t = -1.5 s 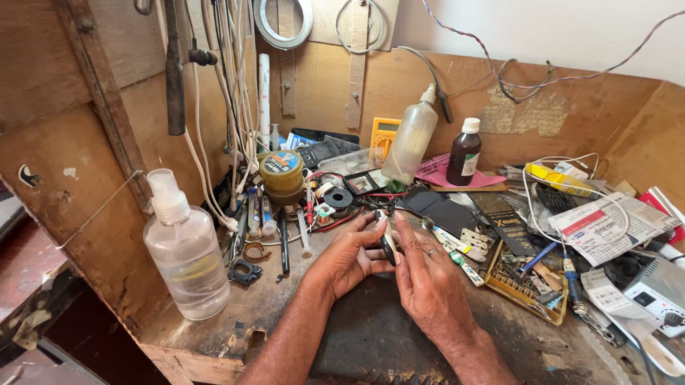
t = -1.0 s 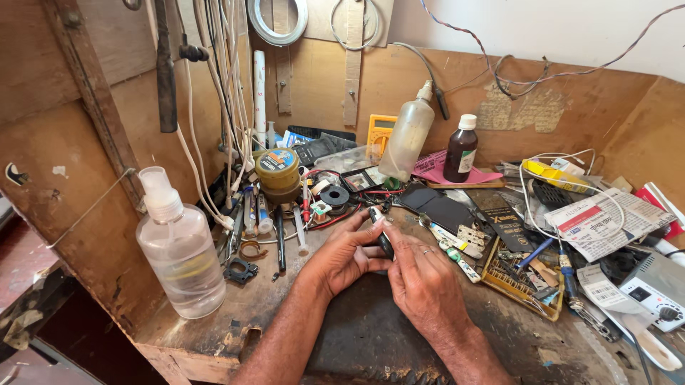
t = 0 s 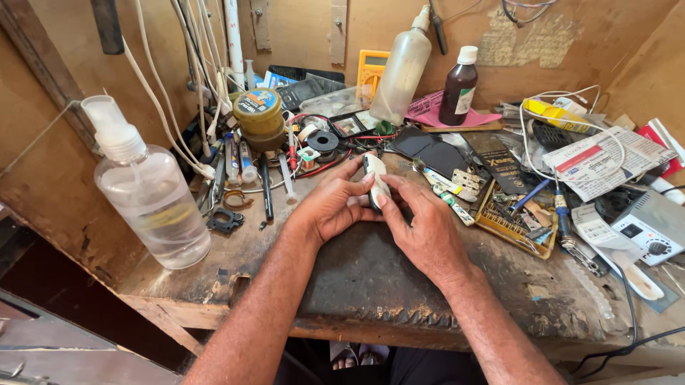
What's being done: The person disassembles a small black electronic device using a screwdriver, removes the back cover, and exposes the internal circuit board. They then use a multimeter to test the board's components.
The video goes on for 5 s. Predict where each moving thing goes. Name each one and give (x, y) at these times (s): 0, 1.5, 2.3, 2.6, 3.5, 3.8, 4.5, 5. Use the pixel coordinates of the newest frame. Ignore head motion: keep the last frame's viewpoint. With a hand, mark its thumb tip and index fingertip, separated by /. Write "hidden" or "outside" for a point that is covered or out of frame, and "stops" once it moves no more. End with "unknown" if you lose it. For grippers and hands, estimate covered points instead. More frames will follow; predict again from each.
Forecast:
white phone back cover: (378, 180) (413, 178) (379, 167) (377, 180) (377, 180) (378, 177) (380, 169) (404, 171)
left hand: (371, 177)/(376, 156) (369, 178)/(378, 153) (357, 165)/(372, 163) (374, 179)/(371, 162) (365, 176)/(368, 154) (372, 180)/(368, 154) stops
right hand: (381, 198)/(386, 178) (434, 198)/(430, 181) (387, 209)/(385, 191) (400, 200)/(398, 186) (366, 213)/(390, 173) (381, 203)/(391, 171) (390, 202)/(391, 176) (410, 193)/(414, 172)

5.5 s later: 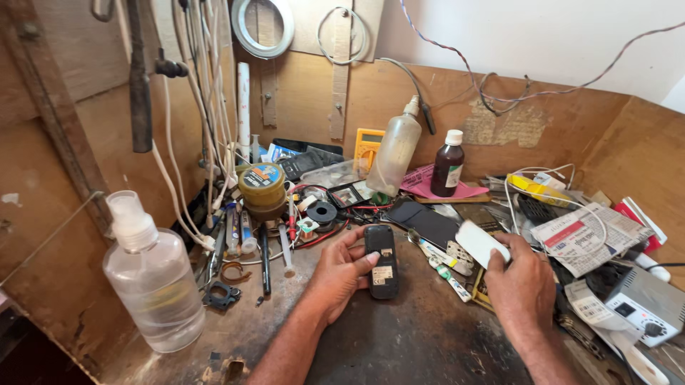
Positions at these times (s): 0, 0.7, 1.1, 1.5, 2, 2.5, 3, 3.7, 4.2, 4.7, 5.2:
small black phone: (381, 262) (377, 264) (369, 267) (369, 267) (369, 267) (372, 258) (367, 252) (376, 255) (371, 261) (374, 256) (373, 265)
white phone back cover: (482, 245) (474, 250) (474, 250) (474, 250) (474, 250) (474, 250) (474, 250) (421, 237) (382, 251) (416, 252) (400, 250)
blue precision screwdriver: (526, 272) (526, 272) (526, 272) (526, 272) (513, 275) (574, 201) (507, 225) (453, 234) (411, 256) (453, 252) (417, 220)
left hand: (377, 255)/(379, 229) (370, 258)/(361, 229) (346, 269)/(346, 239) (353, 281)/(350, 249) (341, 281)/(347, 252) (393, 268)/(354, 242) (374, 261)/(360, 234) (364, 245)/(375, 229) (366, 244)/(375, 225) (365, 235)/(368, 217) (377, 248)/(373, 227)
right hand: (492, 255)/(500, 240) (416, 273)/(416, 260) (451, 259)/(453, 249) (527, 258)/(531, 251) (524, 284)/(509, 263) (571, 204)/(568, 204) (492, 239)/(489, 241) (434, 247)/(437, 253) (391, 261)/(398, 265) (439, 253)/(450, 247) (417, 218)/(412, 216)

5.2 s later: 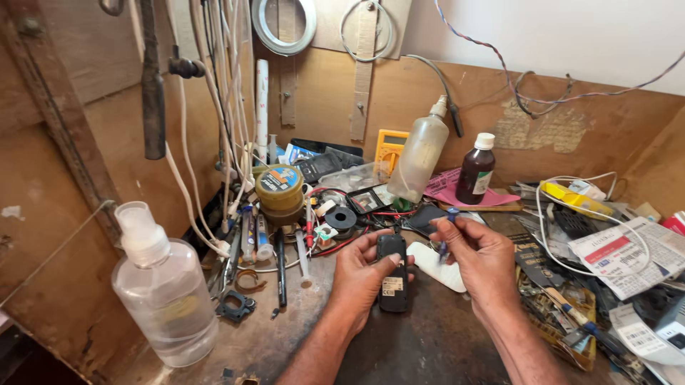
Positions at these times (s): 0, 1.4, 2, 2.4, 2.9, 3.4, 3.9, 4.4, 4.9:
blue precision screwdriver: (447, 234) (442, 238) (455, 237) (456, 230) (449, 226) (446, 226) (437, 228) stops
left hand: (397, 256)/(393, 233) (398, 249)/(396, 232) (398, 263)/(398, 240) (399, 267)/(399, 242) stops
right hand: (441, 225)/(435, 223) (436, 236)/(453, 203) (437, 242)/(482, 205) (437, 233)/(487, 199) (432, 231)/(477, 195) (428, 233)/(470, 196) (422, 235)/(455, 197) (416, 236)/(447, 198) (415, 240)/(447, 196)

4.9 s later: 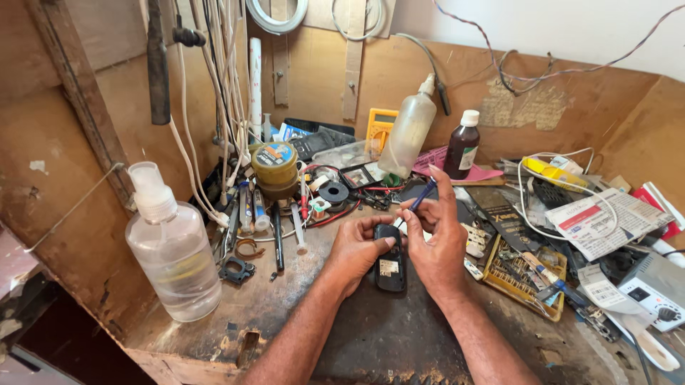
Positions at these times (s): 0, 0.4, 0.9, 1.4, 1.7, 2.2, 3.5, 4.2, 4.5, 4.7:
right hand: (404, 213)/(434, 171) (416, 207)/(437, 171) (415, 204)/(432, 175) (423, 197)/(442, 171) (415, 202)/(436, 173) (424, 200)/(444, 169) (415, 217)/(406, 219) (406, 216)/(402, 218) stops

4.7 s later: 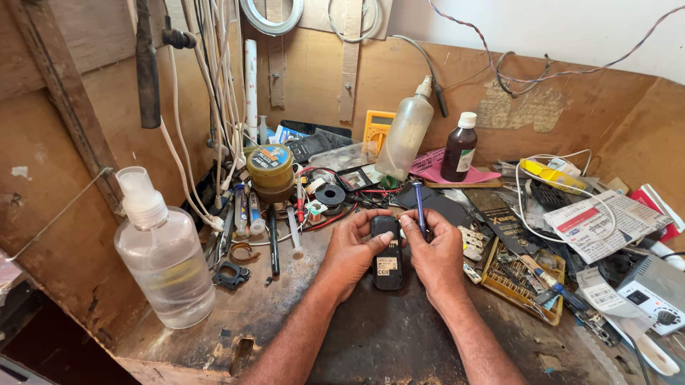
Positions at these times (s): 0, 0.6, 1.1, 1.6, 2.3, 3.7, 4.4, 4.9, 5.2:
small black phone: (386, 253) (380, 242) (374, 233) (368, 224) (368, 235) (370, 235) (390, 241) (381, 228) (373, 222)
blue precision screwdriver: (421, 212) (449, 203) (456, 208) (447, 216) (437, 214) (438, 215) (433, 220) (442, 220) (439, 223)
left hand: (390, 238)/(392, 215) (388, 227)/(387, 202) (367, 255)/(384, 230) (378, 219)/(378, 198) (378, 224)/(381, 206) (381, 225)/(383, 209) (375, 252)/(400, 229) (376, 233)/(386, 214) (370, 224)/(375, 205)
right hand: (403, 219)/(400, 220) (440, 207)/(424, 211) (446, 212)/(428, 220) (449, 205)/(428, 216) (423, 211)/(418, 210) (421, 212)/(416, 213) (414, 227)/(410, 227) (417, 223)/(417, 219) (413, 219)/(416, 222)

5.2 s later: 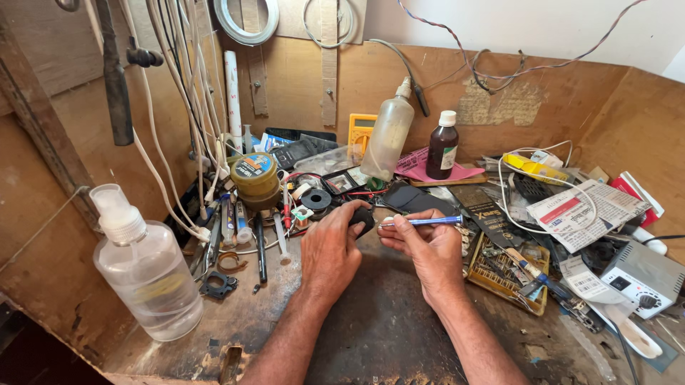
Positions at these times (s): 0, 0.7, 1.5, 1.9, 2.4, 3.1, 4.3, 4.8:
small black phone: (362, 224) (361, 224) (376, 232) (368, 225) (353, 222) (374, 256) (376, 262) (381, 259)
blue precision screwdriver: (426, 221) (422, 224) (417, 228) (428, 223) (428, 214) (424, 207) (390, 214) (399, 212)
left hand: (358, 226)/(363, 206) (358, 224)/(362, 205) (364, 241)/(380, 219) (361, 232)/(370, 212) (354, 222)/(349, 205) (381, 244)/(381, 229) (388, 242)/(388, 220) (388, 244)/(389, 225)

